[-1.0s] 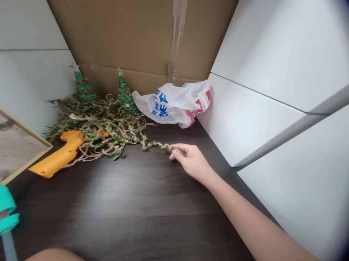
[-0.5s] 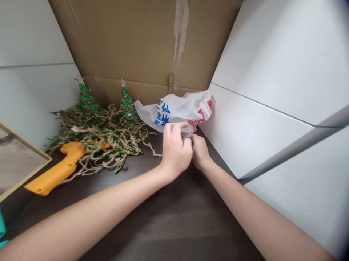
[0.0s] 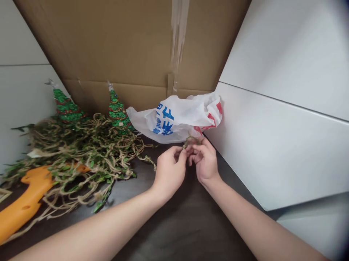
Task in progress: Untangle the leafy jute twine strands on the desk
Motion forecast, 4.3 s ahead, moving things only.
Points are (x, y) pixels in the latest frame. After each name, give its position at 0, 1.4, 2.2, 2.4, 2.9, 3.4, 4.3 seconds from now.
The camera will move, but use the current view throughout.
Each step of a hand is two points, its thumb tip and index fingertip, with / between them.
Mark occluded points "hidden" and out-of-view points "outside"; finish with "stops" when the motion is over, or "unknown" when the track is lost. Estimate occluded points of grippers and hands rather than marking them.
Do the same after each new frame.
leafy jute twine strand: (187, 144) (182, 148) (180, 146) (186, 145) (182, 146) (182, 143) (178, 146)
left hand: (185, 151)/(191, 153) (181, 148)/(185, 150) (178, 148)/(182, 147) (179, 149)/(185, 149) (178, 148)/(179, 146) (180, 148)/(180, 148) (177, 150)/(176, 153)
right hand: (192, 145)/(192, 144) (183, 147)/(182, 146) (179, 147)/(182, 146) (182, 147)/(181, 146) (179, 148)/(179, 145) (181, 146)/(179, 148) (177, 152)/(180, 152)

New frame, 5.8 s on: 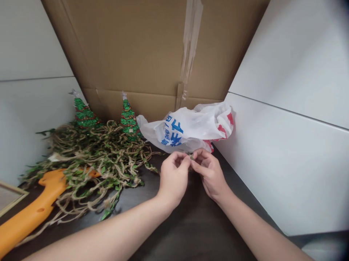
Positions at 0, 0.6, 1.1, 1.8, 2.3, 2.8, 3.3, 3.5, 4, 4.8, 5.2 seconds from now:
right hand: (188, 161)/(195, 160) (189, 161)/(195, 160) (189, 159)/(191, 161) (195, 154)/(200, 156) (192, 155)/(192, 155) (190, 156)/(190, 156) (189, 157)/(189, 157) (193, 155)/(194, 155) (194, 153)/(195, 155) (192, 156)/(193, 156) (198, 155)/(197, 151)

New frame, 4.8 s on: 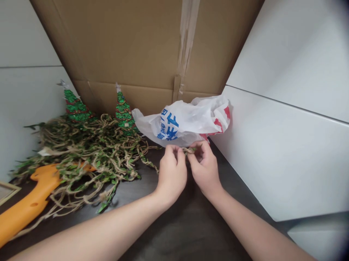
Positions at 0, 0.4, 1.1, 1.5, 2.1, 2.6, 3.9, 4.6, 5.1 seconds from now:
left hand: (180, 149)/(182, 152) (181, 150)/(183, 152) (180, 149)/(182, 152) (180, 148)/(182, 151) (189, 154)/(188, 149) (184, 150)/(184, 147) stops
right hand: (189, 150)/(189, 150) (194, 149)/(194, 145) (202, 141)/(197, 154) (184, 152)/(190, 150) (195, 149)/(193, 148) (189, 152)/(186, 150) stops

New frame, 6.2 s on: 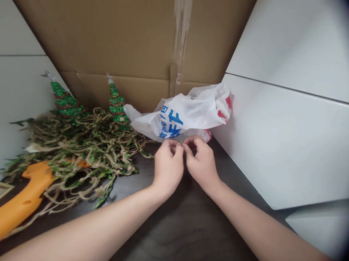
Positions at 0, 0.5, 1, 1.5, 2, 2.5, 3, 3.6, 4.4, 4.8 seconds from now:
leafy jute twine strand: (182, 144) (181, 144) (181, 143) (182, 142) (184, 142) (185, 145) (184, 145) (186, 146) (191, 144) (186, 149)
right hand: (186, 147)/(184, 147) (183, 145)/(182, 144) (184, 145)/(185, 142) (186, 144)/(186, 142) (190, 142)/(189, 139) (189, 148)/(190, 151) (191, 136)/(192, 155) (188, 146)/(195, 155) (188, 143)/(192, 137) (197, 153)/(195, 145)

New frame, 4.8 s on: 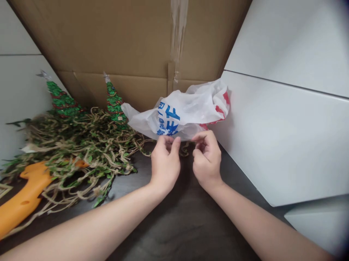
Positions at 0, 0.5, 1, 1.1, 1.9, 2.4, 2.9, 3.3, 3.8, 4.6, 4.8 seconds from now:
leafy jute twine strand: (185, 147) (180, 143) stops
left hand: (179, 138)/(177, 142) (176, 142)/(182, 137) (181, 142)/(183, 141) (180, 142)/(181, 142) (177, 143)/(179, 143) (177, 142)/(180, 143) (178, 143)/(180, 143) (179, 144)/(180, 144) (175, 142)/(175, 145) stops
right hand: (196, 151)/(193, 143) (182, 144)/(184, 142) (184, 143)/(185, 141) (184, 143)/(184, 141) (183, 145)/(181, 146) (185, 146)/(184, 146) (182, 146)/(182, 147) (185, 147)/(183, 148) (179, 149)/(180, 148) (180, 145)/(181, 145) (184, 145)/(182, 148)

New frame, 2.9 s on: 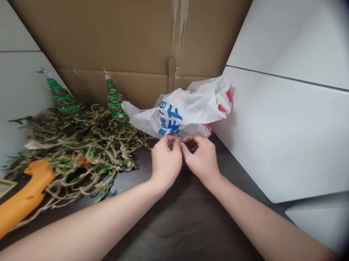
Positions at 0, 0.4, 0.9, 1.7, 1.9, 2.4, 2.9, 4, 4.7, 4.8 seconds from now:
right hand: (183, 144)/(182, 144) (185, 144)/(184, 145) (179, 146)/(181, 145) (181, 143)/(181, 142) (184, 143)/(183, 146) (180, 144)/(180, 142) (182, 143)/(181, 144) (179, 145)/(183, 137) (181, 140)/(181, 147) (181, 140)/(177, 143)

